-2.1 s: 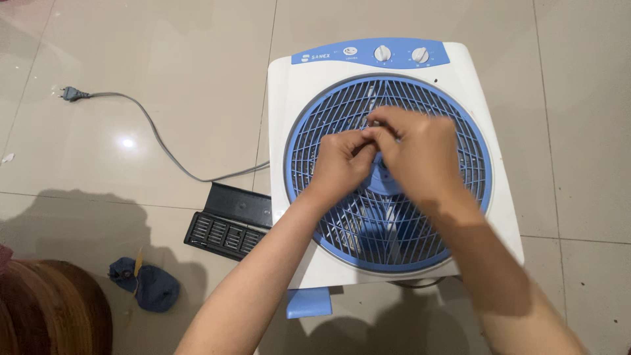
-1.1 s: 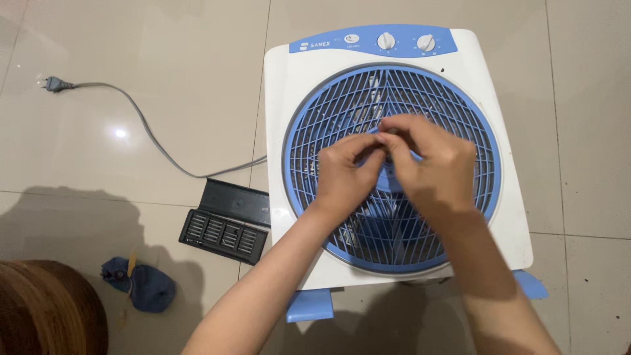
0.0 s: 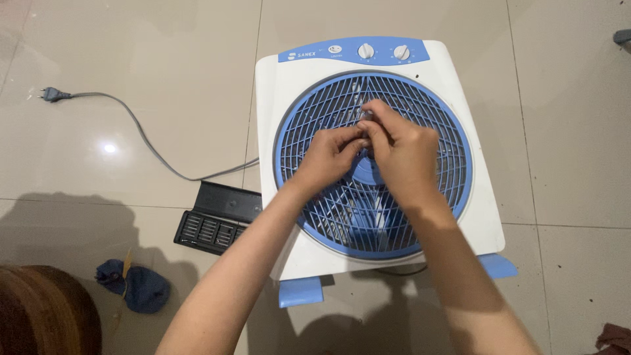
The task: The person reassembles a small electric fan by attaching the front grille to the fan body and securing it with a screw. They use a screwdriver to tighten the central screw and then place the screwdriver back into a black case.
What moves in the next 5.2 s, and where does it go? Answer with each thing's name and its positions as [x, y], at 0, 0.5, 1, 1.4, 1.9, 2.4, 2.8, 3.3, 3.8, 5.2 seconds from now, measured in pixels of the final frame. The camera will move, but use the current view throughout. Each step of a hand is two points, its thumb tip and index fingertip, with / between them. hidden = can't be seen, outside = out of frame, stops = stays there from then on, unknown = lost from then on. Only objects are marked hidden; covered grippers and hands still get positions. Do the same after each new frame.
slim silver screwdriver: [366, 120] [372, 184] [333, 325] [325, 304] [339, 297] [325, 201] [334, 148] [346, 149] [350, 151] [353, 150]
small metal screw: hidden hidden [363, 315] [362, 312] [381, 256] [412, 166] [407, 151] [375, 164] [375, 163] [375, 159]
left hand: [363, 142]/[370, 132] [361, 207]/[364, 204] [340, 334]/[333, 338] [343, 307]/[335, 317] [357, 305]/[343, 317] [353, 213]/[335, 228] [355, 167]/[342, 169] [358, 170]/[347, 167] stops
right hand: [365, 123]/[360, 109] [417, 194]/[410, 178] [380, 321]/[373, 307] [365, 317]/[360, 306] [366, 316]/[355, 308] [415, 169]/[413, 162] [413, 151]/[408, 144] [380, 164]/[376, 159] stops

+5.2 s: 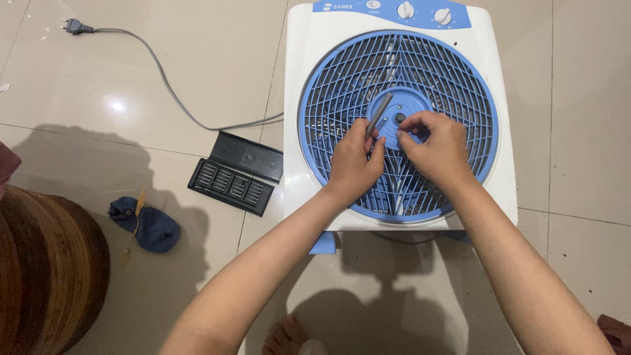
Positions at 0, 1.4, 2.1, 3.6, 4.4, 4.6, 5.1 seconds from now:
slim silver screwdriver: [377, 116] [378, 115] [379, 116] [436, 108] [431, 103] [430, 102] [420, 102]
left hand: [382, 141]/[373, 135] [383, 138]/[374, 133] [383, 140]/[374, 134] [391, 152]/[393, 131] stops
right hand: [402, 135]/[404, 127] [416, 126]/[409, 121] [407, 134]/[400, 130] [432, 112]/[442, 95] [427, 108]/[435, 93] [427, 108]/[435, 93] [410, 110]/[419, 75]

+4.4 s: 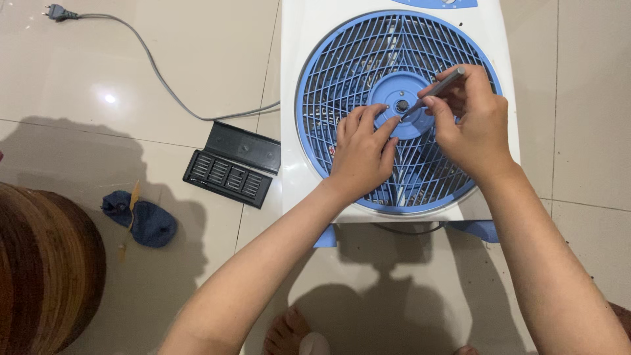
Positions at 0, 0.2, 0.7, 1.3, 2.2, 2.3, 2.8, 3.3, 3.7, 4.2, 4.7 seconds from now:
slim silver screwdriver: [436, 91] [435, 90] [425, 89] [410, 97] [418, 82] [421, 82] [414, 89] [428, 89] [425, 92] [423, 93] [411, 90]
left hand: [393, 143]/[397, 119] [394, 143]/[398, 118] [393, 142]/[396, 116] [403, 127]/[397, 101] [411, 99]/[407, 94] [412, 101]/[406, 101] [414, 105]/[402, 98] [411, 112]/[417, 100] [411, 113]/[420, 107] [409, 111]/[415, 105] [401, 114]/[409, 109]
right hand: [431, 96]/[441, 80] [431, 97]/[440, 80] [413, 98]/[424, 61] [415, 85]/[414, 75] [414, 78]/[420, 70] [411, 76]/[426, 70] [423, 85]/[417, 69] [423, 83]/[442, 81] [430, 96]/[419, 74] [424, 91]/[422, 80] [412, 92]/[410, 78]

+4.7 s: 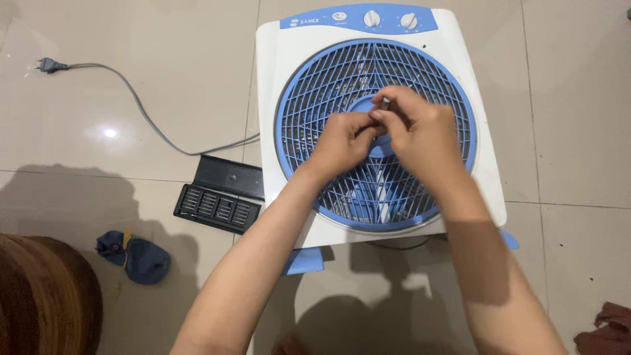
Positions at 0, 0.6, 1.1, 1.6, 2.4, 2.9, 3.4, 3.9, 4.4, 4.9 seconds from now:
white and blue box fan: [376, 132] [376, 132] [376, 132] [378, 128] [411, 102] [437, 74] [443, 61] [439, 52] [439, 52] [457, 63]
slim silver screwdriver: [383, 107] [392, 103] [528, 88] hidden hidden hidden hidden hidden [565, 96] [522, 100]
left hand: [378, 129]/[385, 124] [385, 123]/[393, 118] [347, 131]/[346, 108] [290, 138]/[288, 155] [324, 157]/[290, 129] [349, 147]/[313, 92] [347, 133]/[318, 84] [344, 112]/[307, 67] [326, 125]/[291, 88] [345, 130]/[311, 82]
right hand: [381, 110]/[377, 98] [390, 101]/[389, 98] [538, 72]/[547, 52] [467, 122]/[471, 140] [496, 135]/[503, 98] [507, 117]/[531, 80] [502, 102]/[525, 73] [496, 97]/[530, 61] [526, 84]/[543, 72] [464, 100]/[566, 67]

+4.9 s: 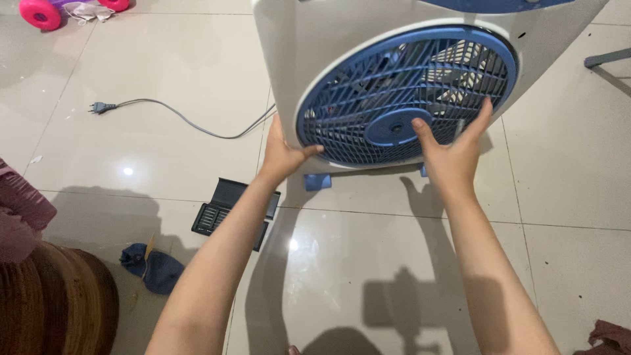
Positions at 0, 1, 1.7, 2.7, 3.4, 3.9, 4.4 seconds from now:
white and blue box fan: [402, 99] [454, 89] [438, 78] [461, 62] [473, 49] [475, 48] [468, 76]
slim silver screwdriver: [459, 128] [469, 156] [519, 157] [503, 170] [530, 160] [558, 140] [581, 121]
left hand: [323, 151]/[297, 113] [405, 223]/[394, 186] [371, 211]/[359, 175] [490, 142]/[545, 74] [494, 129]/[531, 86] [504, 132]/[543, 84] [386, 158]/[377, 112]
right hand: [415, 128]/[489, 103] [421, 134]/[512, 110] [491, 124]/[556, 88] [515, 116]/[550, 87] [509, 107]/[527, 92] [483, 121]/[542, 86] [522, 107]/[581, 74]

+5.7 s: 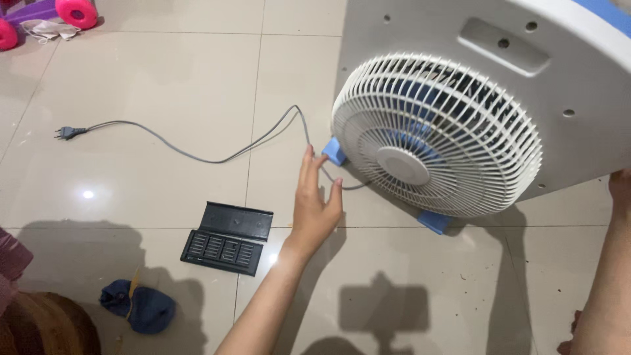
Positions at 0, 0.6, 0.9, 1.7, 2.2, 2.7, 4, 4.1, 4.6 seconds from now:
white and blue box fan: [449, 118] [450, 113] [446, 112] [470, 118] [484, 121] [415, 107] [435, 100] [436, 102] [416, 112]
slim silver screwdriver: hidden hidden hidden [612, 181] [560, 206] hidden [442, 171] [443, 184] [351, 219]
left hand: [339, 182]/[326, 156] [349, 172]/[330, 141] [384, 181]/[354, 130] [455, 229]/[396, 165] [421, 203]/[393, 144] [372, 162]/[359, 147] [341, 135]/[316, 84] [338, 146]/[308, 107] [228, 251]/[207, 243]
right hand: [618, 142]/[609, 113] outside/[621, 76] outside/[622, 68] [564, 165]/[598, 143] [510, 184]/[584, 166] [384, 125]/[446, 37] [462, 143]/[442, 150] [458, 159]/[438, 165] [365, 231]/[362, 231]

